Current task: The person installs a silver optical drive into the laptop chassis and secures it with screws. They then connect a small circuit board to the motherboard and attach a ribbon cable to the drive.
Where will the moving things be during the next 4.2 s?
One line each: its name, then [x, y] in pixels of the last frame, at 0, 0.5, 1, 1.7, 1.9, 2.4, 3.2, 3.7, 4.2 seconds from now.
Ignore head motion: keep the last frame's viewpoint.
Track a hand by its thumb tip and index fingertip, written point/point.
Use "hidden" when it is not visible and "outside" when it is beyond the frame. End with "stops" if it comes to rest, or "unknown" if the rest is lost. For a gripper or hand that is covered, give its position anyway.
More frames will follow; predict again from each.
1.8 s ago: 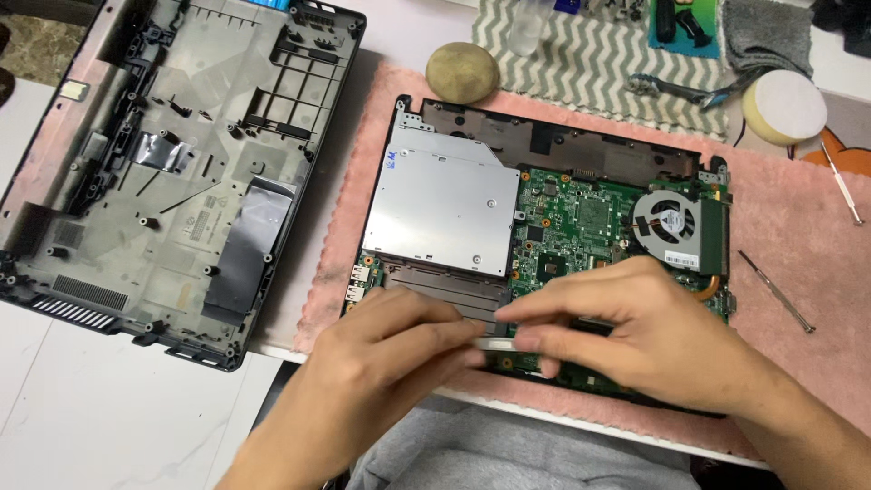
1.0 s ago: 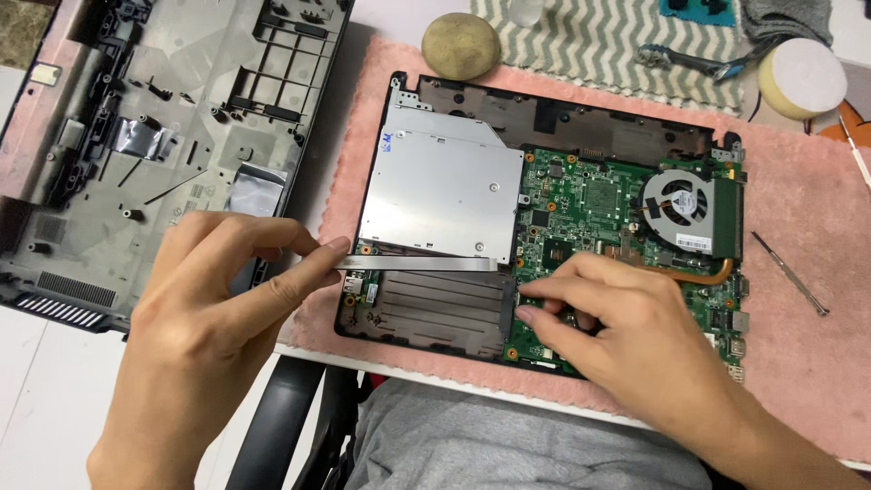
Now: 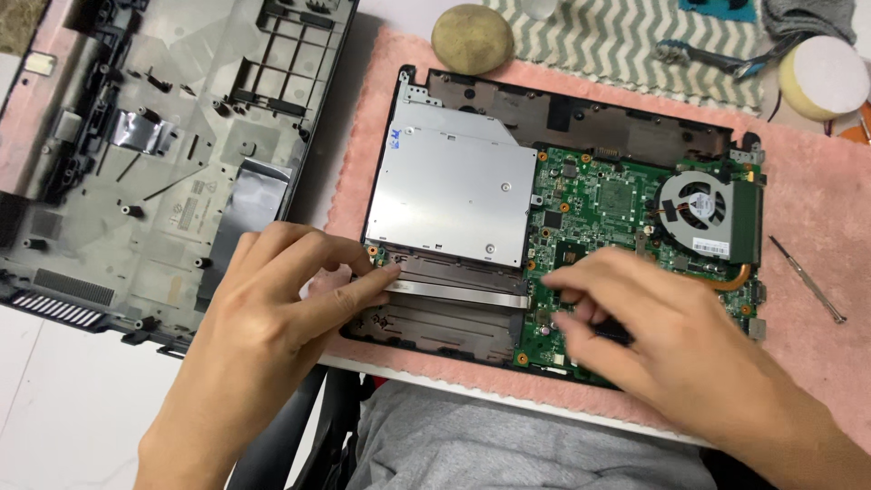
white flat ribbon cable: [452, 293] [455, 289] [456, 288] [457, 291] [459, 291] [458, 298] [415, 272] [437, 276] hidden
left hand: [344, 290]/[401, 268] [353, 284]/[408, 262] [370, 283]/[409, 267] [373, 280]/[409, 268] [370, 279]/[406, 269] [418, 313]/[428, 274] [513, 325]/[531, 303] [530, 331]/[533, 311] [525, 342]/[527, 319]
right hand: [560, 327]/[547, 296] [567, 304]/[552, 286] [541, 297]/[525, 290] [531, 300]/[526, 307] [529, 302]/[529, 308] [526, 303]/[528, 319] [552, 272]/[541, 269] [560, 272]/[549, 265] [562, 273]/[547, 270]

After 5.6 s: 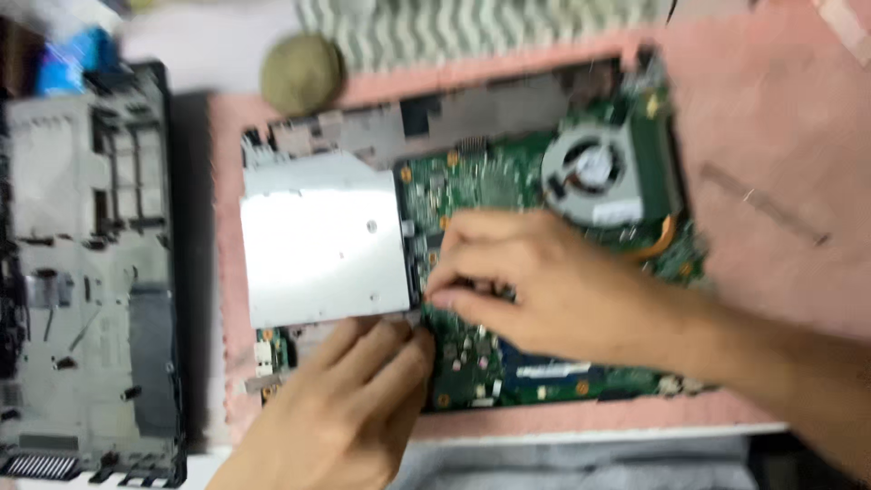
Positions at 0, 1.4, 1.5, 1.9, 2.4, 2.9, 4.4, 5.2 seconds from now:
white flat ribbon cable: hidden hidden hidden [293, 361] [321, 363] [268, 358] [300, 347] [319, 342]
left hand: [436, 378]/[426, 363] [429, 341]/[444, 332] [430, 342]/[448, 335] [434, 358]/[417, 377] [261, 420]/[250, 403] [235, 399]/[233, 378] [201, 418]/[192, 415] [194, 416]/[194, 410]
right hand: [440, 312]/[426, 306] [442, 298]/[437, 307] [443, 301]/[436, 306] [435, 311]/[431, 315] [364, 386]/[355, 369] [248, 399]/[232, 384] [281, 376]/[266, 374] [277, 379]/[255, 373]

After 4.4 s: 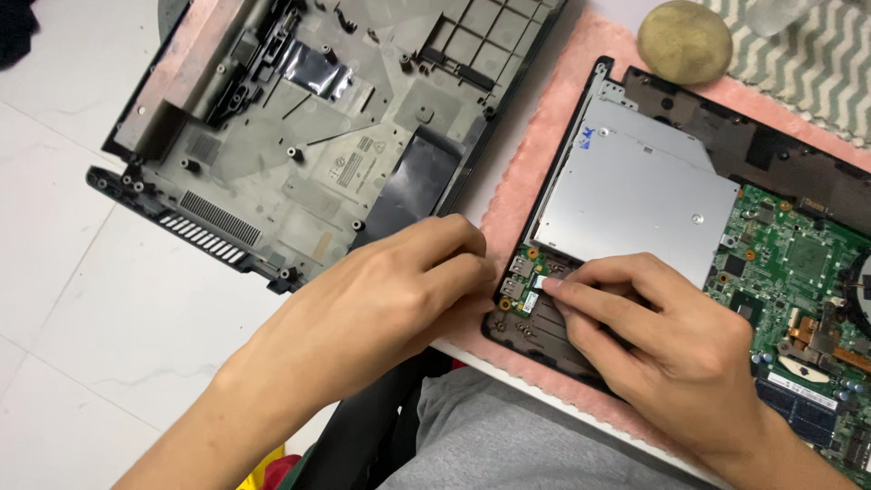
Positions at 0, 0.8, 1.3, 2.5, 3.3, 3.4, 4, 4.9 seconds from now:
white flat ribbon cable: [544, 283] [562, 287] [591, 296] [756, 337] outside stops
laptop chassis with motherboard and silver drive: [742, 265] [742, 265] [742, 265] [742, 265] [742, 265] [742, 265] [705, 288] [681, 283]
left hand: [486, 303]/[473, 294] [489, 298]/[491, 292] [513, 301]/[529, 279] [545, 293]/[553, 297] [619, 252]/[616, 197] [618, 231]/[600, 141] [591, 217]/[542, 159] [640, 195]/[568, 159]
right hand: [573, 307]/[550, 296] [561, 308]/[536, 288] [633, 345]/[623, 300] [756, 401]/[752, 370] outside outside outside outside

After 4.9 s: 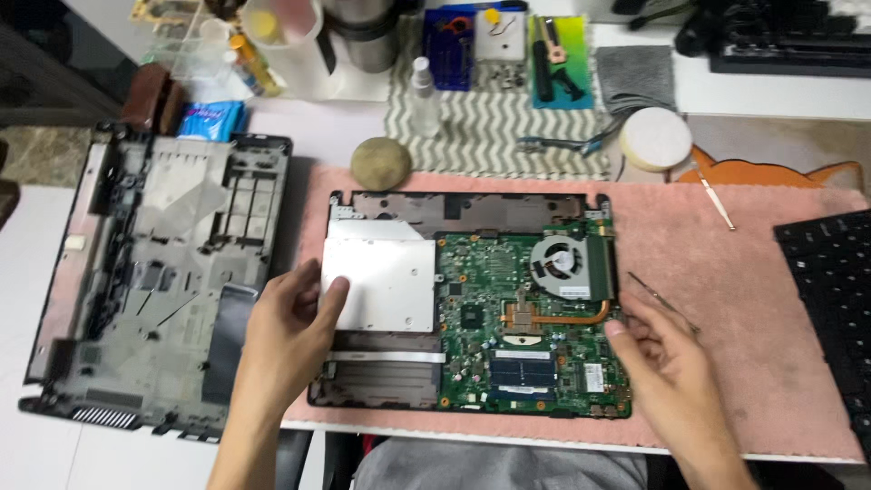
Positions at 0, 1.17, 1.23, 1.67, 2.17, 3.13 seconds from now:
laptop chassis with motherboard and silver drive: [470, 304] [447, 339] [445, 336] [487, 335] [501, 324] [541, 290]
thin dark metal screwdriver: [663, 302] [663, 302] [648, 294] [676, 287] [710, 279] hidden
black laptop bottom cover: [166, 286] [166, 286] [166, 286] [166, 286] [166, 286] [218, 278]
left hand: [341, 290]/[320, 272] [299, 351]/[302, 312] [294, 374]/[308, 326] [341, 303]/[361, 311] [372, 294]/[377, 284] [73, 401]/[62, 426]
right hand: [615, 339]/[622, 303] [642, 314]/[615, 315] [669, 312]/[624, 303] [697, 327]/[698, 321] [686, 314]/[688, 308] [613, 286]/[621, 284]

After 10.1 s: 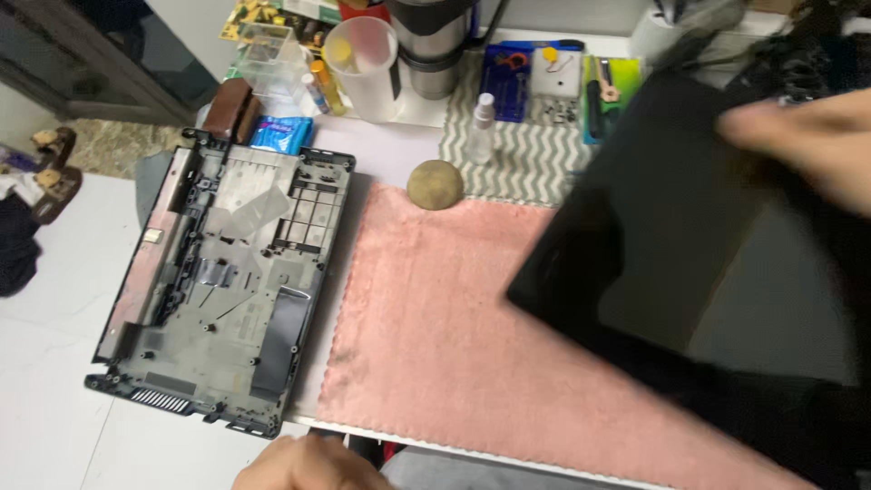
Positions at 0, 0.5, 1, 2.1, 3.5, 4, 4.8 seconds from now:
laptop chassis with motherboard and silver drive: [569, 368] [567, 381] [566, 393] [557, 356] [548, 326] stops
black laptop screen assembly: [661, 294] [562, 341] [571, 234] [571, 234] hidden hidden hidden
round olive-brown stone: [435, 184] [435, 184] [435, 184] [435, 184] [424, 181] [425, 151] [415, 154]

